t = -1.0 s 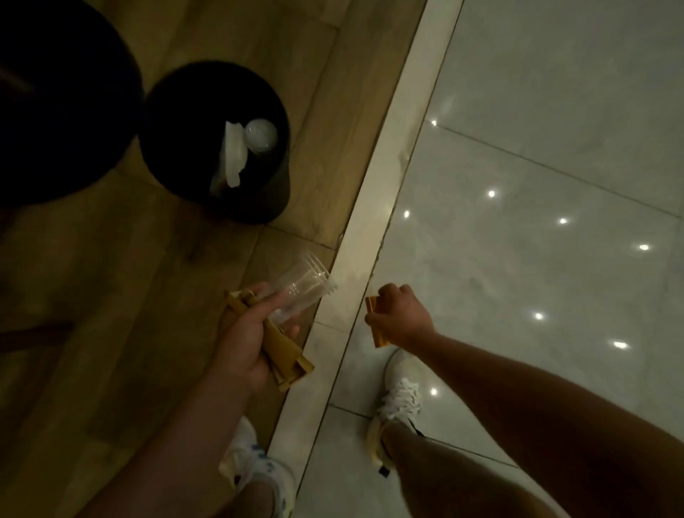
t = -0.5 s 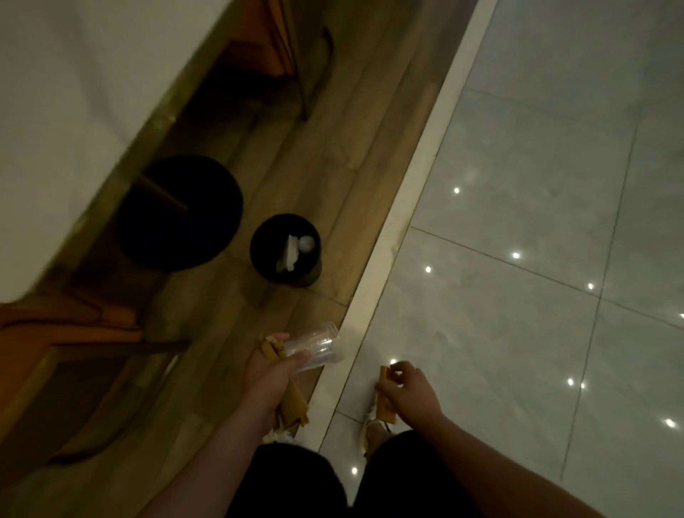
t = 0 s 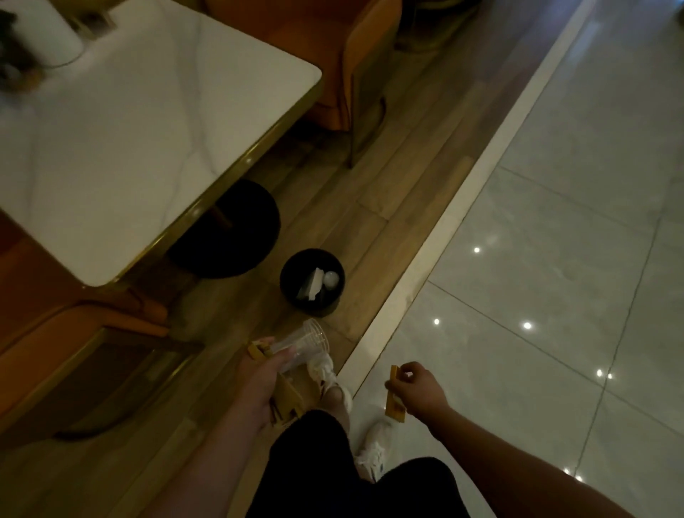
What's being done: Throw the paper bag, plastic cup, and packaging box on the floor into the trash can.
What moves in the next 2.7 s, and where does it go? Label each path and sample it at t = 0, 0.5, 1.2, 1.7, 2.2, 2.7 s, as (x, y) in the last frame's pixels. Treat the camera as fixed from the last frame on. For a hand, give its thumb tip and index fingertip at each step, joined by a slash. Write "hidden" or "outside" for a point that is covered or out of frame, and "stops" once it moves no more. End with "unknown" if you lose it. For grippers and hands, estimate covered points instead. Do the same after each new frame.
clear plastic cup: (300, 345) (277, 293) (293, 264) (310, 279) (294, 271) (287, 272)
brown paper bag: (280, 390) (260, 330) (282, 283) (308, 296) (299, 276) (305, 267)
small orange packaging box: (395, 394) (374, 295) (348, 248) (332, 264) (314, 262) hidden
left hand: (297, 348)/(279, 340) (269, 292)/(255, 288) (290, 262)/(271, 265) (307, 276)/(291, 282) (310, 264)/(286, 275) (309, 276)/(284, 282)
right hand: (385, 379)/(400, 368) (360, 283)/(374, 272) (335, 245)/(338, 243) (322, 262)/(324, 258) (309, 263)/(311, 256) (319, 267)/(320, 265)

